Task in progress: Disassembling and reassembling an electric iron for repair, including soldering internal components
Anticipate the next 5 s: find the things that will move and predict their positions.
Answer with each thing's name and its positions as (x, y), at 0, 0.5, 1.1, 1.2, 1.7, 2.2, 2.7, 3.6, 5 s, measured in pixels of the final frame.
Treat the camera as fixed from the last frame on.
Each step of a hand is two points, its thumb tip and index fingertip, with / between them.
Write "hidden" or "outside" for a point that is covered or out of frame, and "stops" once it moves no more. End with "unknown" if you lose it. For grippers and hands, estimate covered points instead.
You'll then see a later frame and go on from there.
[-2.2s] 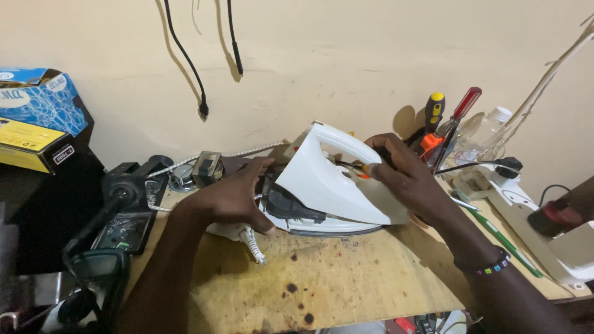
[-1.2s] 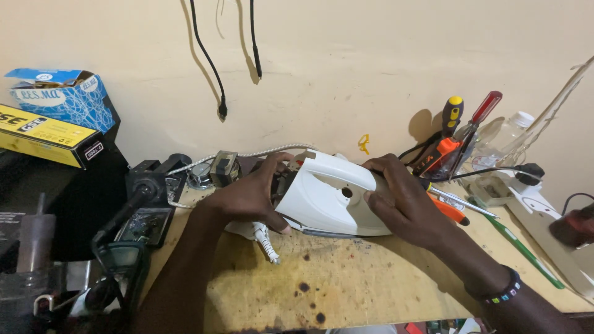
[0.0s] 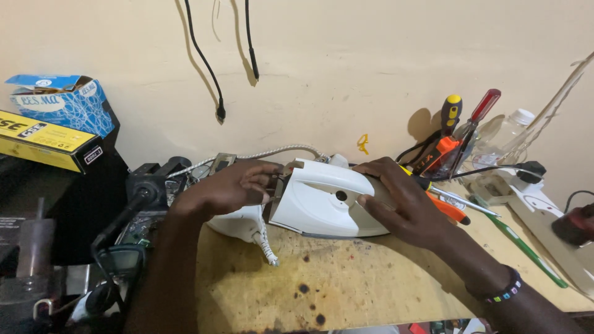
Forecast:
left hand: (266, 199)/(280, 168) (270, 195)/(284, 179) (285, 188)/(288, 175) (299, 208)/(301, 175) (287, 236)/(292, 177) (283, 229)/(296, 173) (288, 227)/(296, 166) (305, 228)/(295, 156) (279, 219)/(288, 165)
right hand: (362, 198)/(355, 170) (366, 200)/(359, 178) (360, 198)/(353, 172) (357, 202)/(348, 174) (354, 212)/(344, 168) (354, 213)/(344, 172) (355, 208)/(345, 170) (350, 196)/(346, 163) (343, 232)/(351, 158)

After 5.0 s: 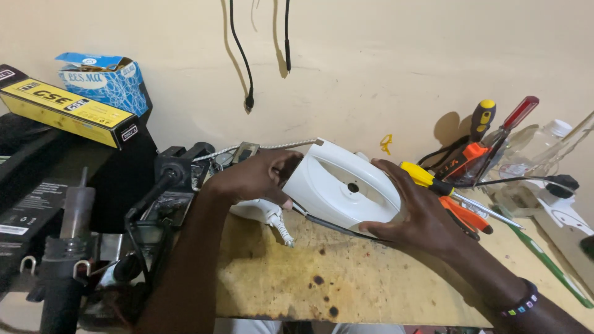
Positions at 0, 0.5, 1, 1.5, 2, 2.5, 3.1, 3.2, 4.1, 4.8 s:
left hand: (299, 211)/(311, 160) (287, 168)/(305, 161) (296, 174)/(306, 159) (290, 175)/(301, 159) (293, 176)/(301, 163) (295, 180)/(303, 166) (292, 181)/(301, 165) (288, 183)/(298, 167) (299, 169)/(304, 171) (297, 175)/(304, 168)
right hand: (362, 230)/(376, 157) (358, 239)/(373, 156) (359, 238)/(370, 158) (358, 235)/(367, 161) (380, 193)/(365, 167) (369, 205)/(369, 180) (372, 203)/(374, 187) (370, 209)/(376, 190) (300, 220)/(289, 173) (335, 206)/(319, 146)

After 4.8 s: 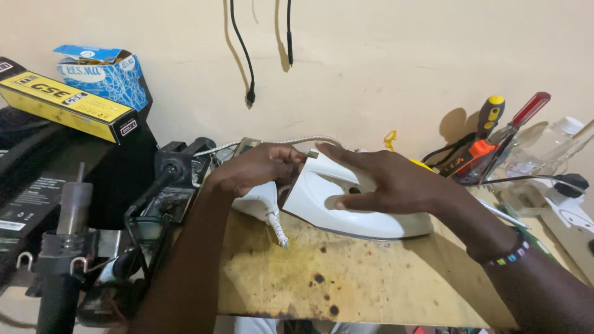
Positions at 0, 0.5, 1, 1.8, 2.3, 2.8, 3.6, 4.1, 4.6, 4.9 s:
white electric iron: (353, 199) (352, 199) (353, 195) (344, 187) (337, 199) (353, 192) (349, 201) (352, 182) (352, 197) (345, 207)
white triangular iron rear cover: (258, 201) (258, 201) (258, 201) (258, 201) (258, 201) (258, 201) (258, 201) (273, 217) (260, 218) (255, 219)
left hand: (300, 174)/(307, 166) (338, 141)/(329, 167) (332, 153)/(309, 171) (302, 197)/(314, 130) (323, 198)/(325, 155) (308, 147)/(331, 141) (321, 169)/(330, 162) (344, 150)/(347, 162) (325, 172)/(330, 180) (317, 192)/(323, 194)
right hand: (339, 206)/(323, 145) (336, 195)/(322, 166) (364, 165)/(350, 181) (345, 202)/(347, 171) (337, 211)/(343, 170) (378, 206)/(361, 188) (366, 187)/(353, 182) (401, 197)/(366, 162) (409, 197)/(388, 180) (398, 195)/(374, 163)

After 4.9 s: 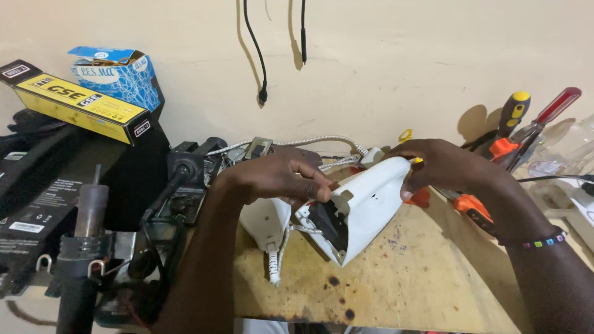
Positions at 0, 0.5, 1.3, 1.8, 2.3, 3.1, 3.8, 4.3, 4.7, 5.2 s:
white electric iron: (357, 209) (357, 221) (357, 225) (359, 228) (356, 228) (366, 220) (392, 222) (395, 225) (395, 223) (391, 211)
white triangular iron rear cover: (265, 221) (279, 237) (283, 241) (288, 247) (288, 247) (288, 247) (335, 280) (337, 290) (337, 290) (333, 287)
white plug with braided cord: (372, 158) (372, 158) (372, 158) (372, 158) (372, 158) (372, 158) (337, 158) (341, 154) (336, 160) (303, 156)
left hand: (329, 194)/(335, 195) (341, 226)/(357, 207) (342, 237)/(360, 221) (346, 241)/(366, 225) (339, 237)/(347, 235) (345, 234)/(363, 224) (339, 163)/(346, 150) (332, 158)/(335, 144) (323, 169)/(339, 148) (315, 160)/(304, 150)
right hand: (412, 196)/(387, 163) (394, 198)/(374, 157) (387, 198)/(365, 158) (389, 169)/(393, 151) (343, 275)/(353, 181) (404, 172)/(395, 154) (375, 152)/(358, 168) (376, 152)/(370, 155) (378, 151)/(371, 154) (373, 143)/(368, 155)

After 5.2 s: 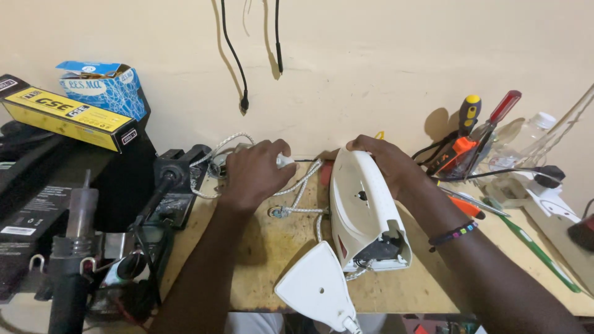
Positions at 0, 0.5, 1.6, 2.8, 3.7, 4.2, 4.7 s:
white electric iron: (367, 210) (366, 211) (354, 209) (345, 210) (346, 210) (343, 211) (343, 215)
white triangular iron rear cover: (315, 283) (313, 287) (312, 288) (298, 298) stops
left hand: (295, 165)/(284, 156) (323, 195)/(339, 178) (347, 228)/(340, 190) (325, 184)/(324, 149) (328, 183)/(330, 151) (332, 180)/(341, 153) (332, 179)/(342, 156)
right hand: (347, 147)/(344, 159) (355, 140)/(350, 143) (332, 148)/(326, 147) (355, 261)/(361, 168) (343, 269)/(361, 174) (333, 264)/(364, 173) (356, 268)/(368, 174)

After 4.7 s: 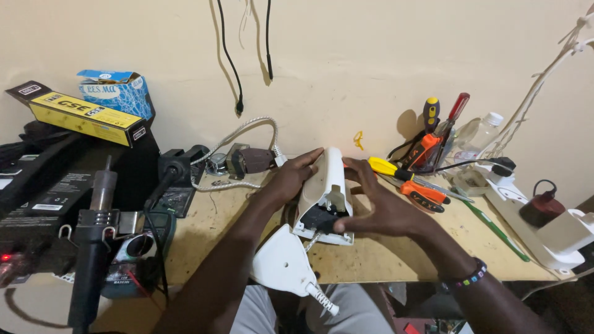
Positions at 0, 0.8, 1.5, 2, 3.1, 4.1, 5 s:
white electric iron: (325, 198) (329, 196) (328, 198) (330, 199) (330, 188) stops
white triangular iron rear cover: (281, 261) (281, 261) (281, 261) (281, 261) (281, 242) stops
left hand: (315, 169)/(324, 150) (329, 159)/(334, 144) (324, 162)/(333, 152) (326, 162)/(333, 154) (302, 162)/(310, 162) (337, 204)/(328, 163) (322, 216)/(327, 174)
right hand: (333, 235)/(344, 160) (352, 132)/(344, 142) (354, 133)/(341, 142) (354, 151)/(341, 143) (355, 163)/(348, 151) (343, 160)/(349, 146) (349, 159)/(351, 150)

